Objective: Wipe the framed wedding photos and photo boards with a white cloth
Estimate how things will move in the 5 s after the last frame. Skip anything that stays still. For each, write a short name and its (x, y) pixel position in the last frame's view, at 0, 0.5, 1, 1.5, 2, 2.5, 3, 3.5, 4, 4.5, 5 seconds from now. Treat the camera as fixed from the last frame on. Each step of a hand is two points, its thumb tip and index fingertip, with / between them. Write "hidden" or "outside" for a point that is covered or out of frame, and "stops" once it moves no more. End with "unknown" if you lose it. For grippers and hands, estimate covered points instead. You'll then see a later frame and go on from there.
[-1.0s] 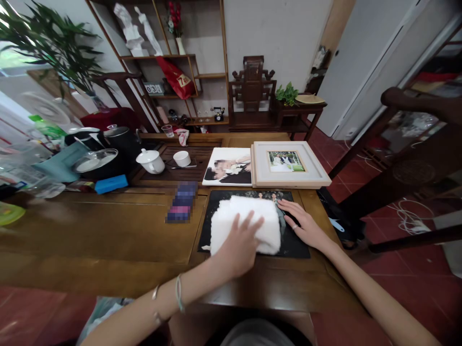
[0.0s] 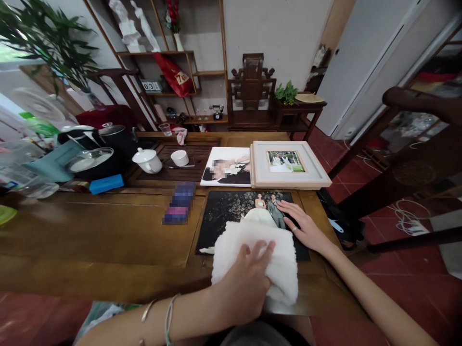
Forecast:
white cloth: (255, 259) (263, 248) (254, 230) (254, 209) (272, 199) (233, 202) (230, 229) (224, 200) (231, 228) (227, 219) (224, 201)
left hand: (266, 290)/(262, 280) (277, 272)/(273, 262) (273, 254)/(271, 244) (264, 220)/(269, 217) (283, 209)/(284, 209) (235, 220)/(246, 217) (228, 257)/(242, 255) (228, 218)/(237, 216) (235, 254)/(247, 249) (236, 244)/(245, 240) (235, 222)/(240, 217)

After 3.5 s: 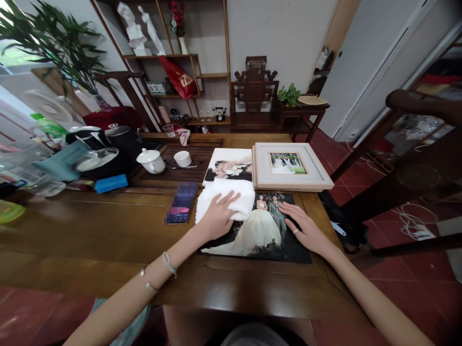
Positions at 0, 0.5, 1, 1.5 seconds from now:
white cloth: (225, 201) (232, 229) (228, 220) (226, 202)
left hand: (229, 219)/(239, 217) (236, 254)/(248, 250) (237, 244)/(245, 241) (236, 223)/(241, 217)

